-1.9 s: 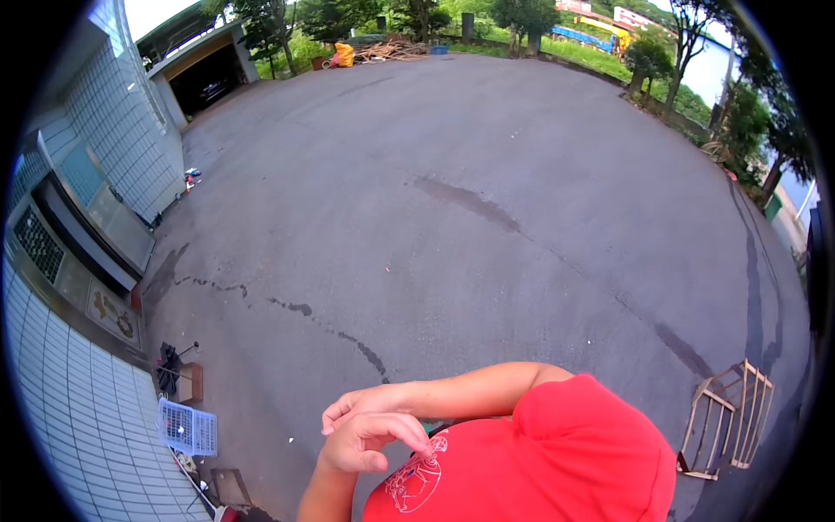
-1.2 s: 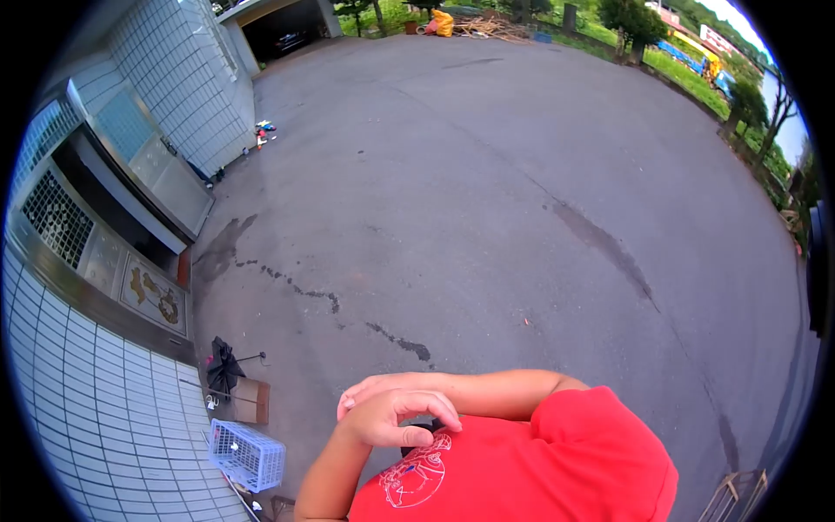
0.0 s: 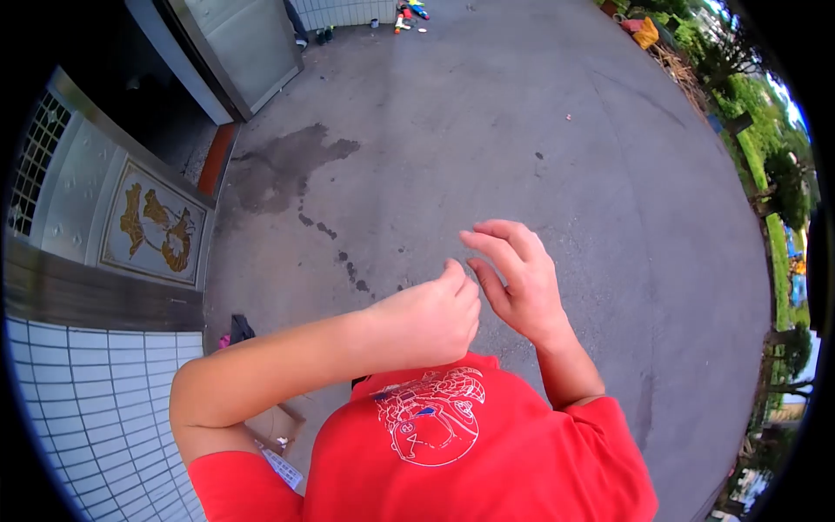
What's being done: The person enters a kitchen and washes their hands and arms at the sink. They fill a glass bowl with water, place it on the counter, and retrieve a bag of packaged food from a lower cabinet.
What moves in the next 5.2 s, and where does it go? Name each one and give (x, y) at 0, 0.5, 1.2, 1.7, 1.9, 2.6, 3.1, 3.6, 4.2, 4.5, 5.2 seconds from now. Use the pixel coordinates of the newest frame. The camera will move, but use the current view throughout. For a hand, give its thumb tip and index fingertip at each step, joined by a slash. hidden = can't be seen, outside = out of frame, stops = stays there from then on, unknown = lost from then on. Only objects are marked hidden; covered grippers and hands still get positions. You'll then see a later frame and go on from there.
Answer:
left hand: (448, 321)/(447, 305) (293, 52)/(305, 45) (223, 10)/(231, 5) (166, 27)/(177, 23) (155, 36)/(165, 30) (127, 56)/(130, 51) (109, 69)/(111, 69) (98, 80)/(100, 77) (87, 91)/(89, 88) (82, 99)/(84, 96) (67, 122)/(69, 119)
right hand: (482, 264)/(474, 238) (283, 54)/(279, 42) (220, 12)/(219, 7) (167, 36)/(167, 36) (156, 43)/(156, 42) (124, 62)/(126, 61) (107, 77)/(107, 77) (98, 86)/(97, 85) (86, 94)/(87, 94) (82, 102)/(82, 101) (68, 125)/(68, 124)

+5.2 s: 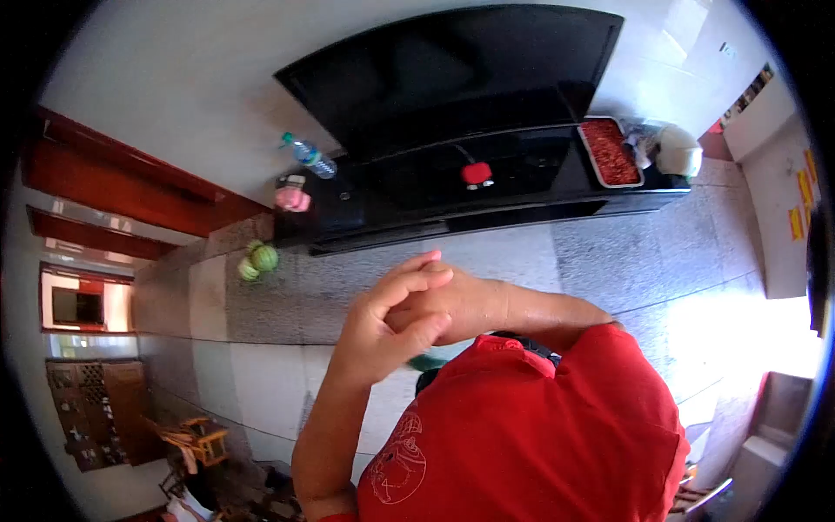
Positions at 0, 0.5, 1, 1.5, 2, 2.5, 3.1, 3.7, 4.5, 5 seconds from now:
left hand: (444, 323)/(446, 282) (188, 326)/(181, 294) (118, 283)/(120, 278) (101, 304)/(103, 291) (95, 294)/(95, 282) (89, 291)/(88, 283) (86, 297)/(84, 292) (82, 303)/(82, 299) (77, 310)/(77, 305) (82, 305)/(81, 303)
right hand: (409, 338)/(395, 328) (181, 327)/(184, 322) (124, 299)/(124, 297) (104, 301)/(103, 291) (97, 291)/(92, 283) (92, 294)/(88, 289) (86, 301)/(83, 298) (84, 307)/(82, 304) stops

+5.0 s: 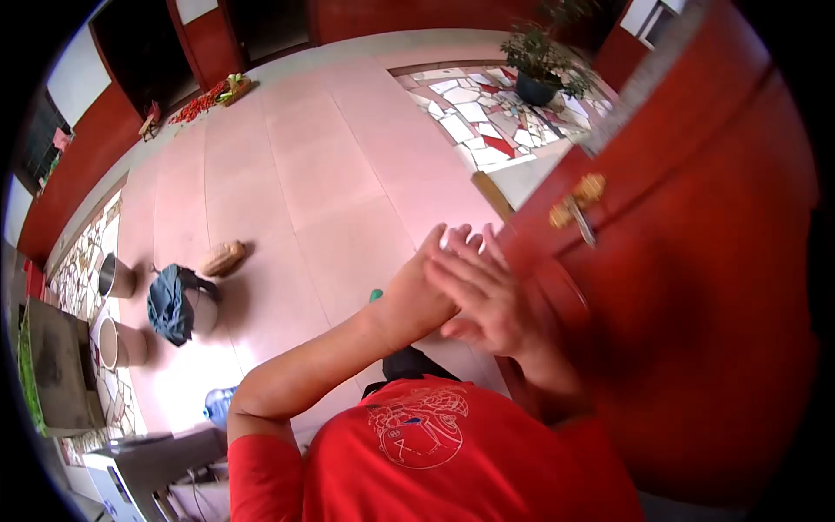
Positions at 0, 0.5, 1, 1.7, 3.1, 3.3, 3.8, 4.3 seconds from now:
left hand: (466, 292)/(488, 254) (306, 63)/(310, 52) (297, 9)/(304, 4) outside outside outside outside outside
right hand: (442, 332)/(438, 267) (260, 62)/(251, 54) (324, 21)/(328, 16) (285, 1)/(285, 2) outside outside outside outside

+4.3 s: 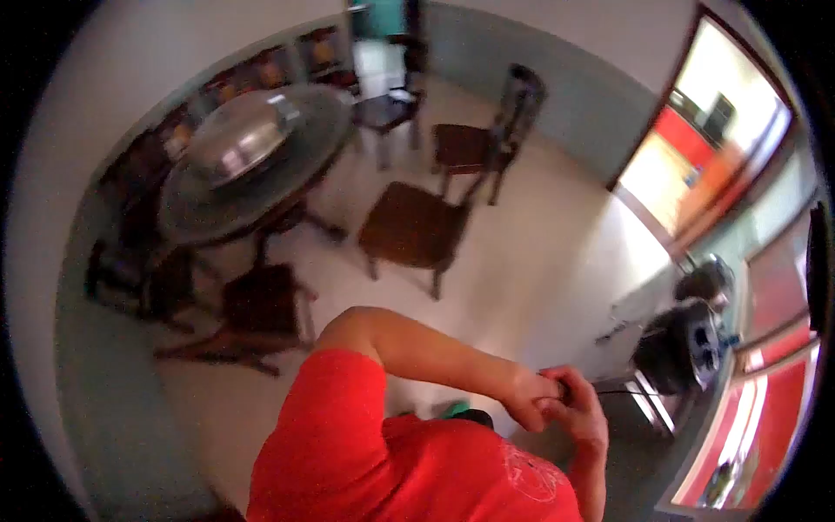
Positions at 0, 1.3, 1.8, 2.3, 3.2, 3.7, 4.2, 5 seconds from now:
left hand: (539, 424)/(535, 418) (697, 165)/(695, 165) (696, 154)/(697, 155) (708, 136)/(708, 136) (678, 94)/(678, 93) (653, 76)/(652, 75) (620, 49)/(619, 47) (544, 24)/(543, 27)
right hand: (541, 402)/(546, 375) (696, 151)/(696, 153) (701, 136)/(701, 139) (709, 129)/(708, 130) (680, 89)/(676, 87) (650, 68)/(650, 70) (613, 49)/(611, 49) (560, 30)/(558, 30)

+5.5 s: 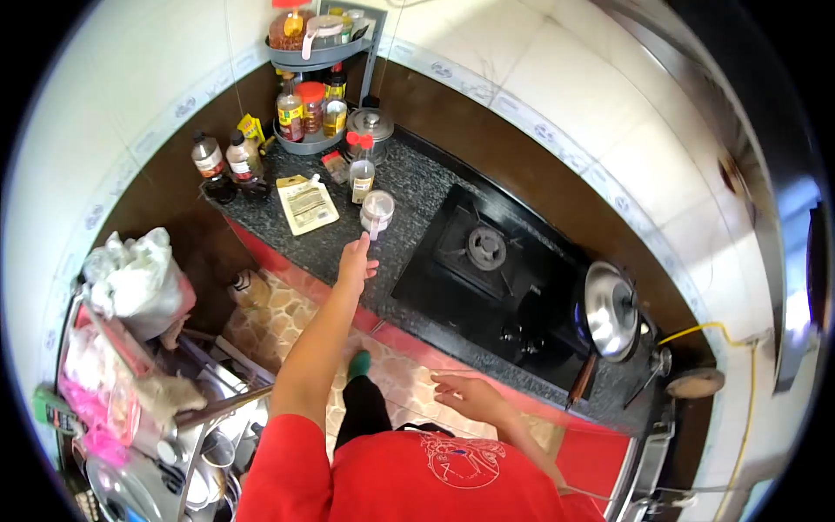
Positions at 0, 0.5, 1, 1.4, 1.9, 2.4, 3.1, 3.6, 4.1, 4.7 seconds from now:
clear seasoning jar with handle and flip lid: (377, 210) (379, 215) (371, 244) (372, 246) (371, 245) (370, 246) (371, 249) (373, 245) (373, 239) (374, 233)
small white plastic spoon: hidden hidden hidden (374, 230) (374, 227) (372, 225) (369, 234) (374, 233) (400, 212) (435, 227)
left hand: (365, 234)/(364, 241) (378, 225)/(379, 235) (362, 258)/(366, 256) (362, 260)/(366, 256) (363, 261)/(367, 260) (363, 262)/(367, 261) (364, 265)/(367, 264) (365, 260)/(368, 260) (360, 245)/(366, 252) (354, 154)/(332, 149)
right hand: (440, 399)/(435, 379) (413, 262)/(412, 255) (378, 227)/(375, 227) (378, 227)/(383, 228) (379, 229)/(380, 223) (371, 228)/(370, 228) (376, 237)/(376, 233) (388, 232)/(389, 232) (418, 218)/(416, 218) (456, 235)/(452, 233)

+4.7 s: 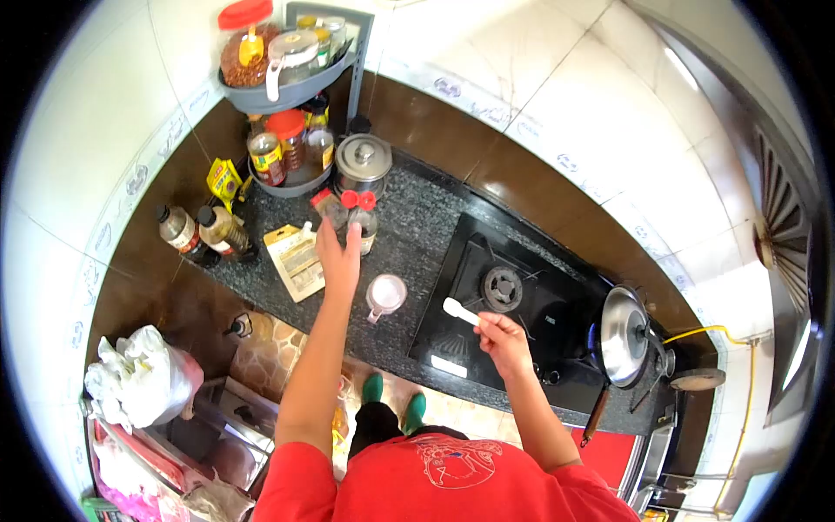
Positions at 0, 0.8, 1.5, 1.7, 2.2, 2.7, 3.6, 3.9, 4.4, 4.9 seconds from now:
small white plastic spoon: (461, 312) (565, 393) (622, 496) (618, 505) (603, 473) (431, 314) (415, 311) (430, 315) (411, 291) hidden
clear spice bottle with red flip cap: (365, 223) (372, 245) (363, 227) stops
left hand: (356, 228)/(326, 217) (409, 211)/(397, 173) (623, 462)/(625, 479) (623, 472)/(624, 488) (599, 441)/(613, 454) (375, 408)/(419, 400) (363, 317)/(369, 327) (377, 310)/(367, 320) (377, 322)/(374, 324) (401, 312)/(396, 317)
right hand: (485, 322)/(480, 317) (580, 409)/(577, 401) (622, 507)/(624, 503) (609, 520)/(617, 517) (605, 487)/(612, 483) (450, 311)/(447, 310) (436, 320)/(433, 317) (451, 325)/(450, 322) (433, 296)/(432, 294) (448, 341)/(452, 320)

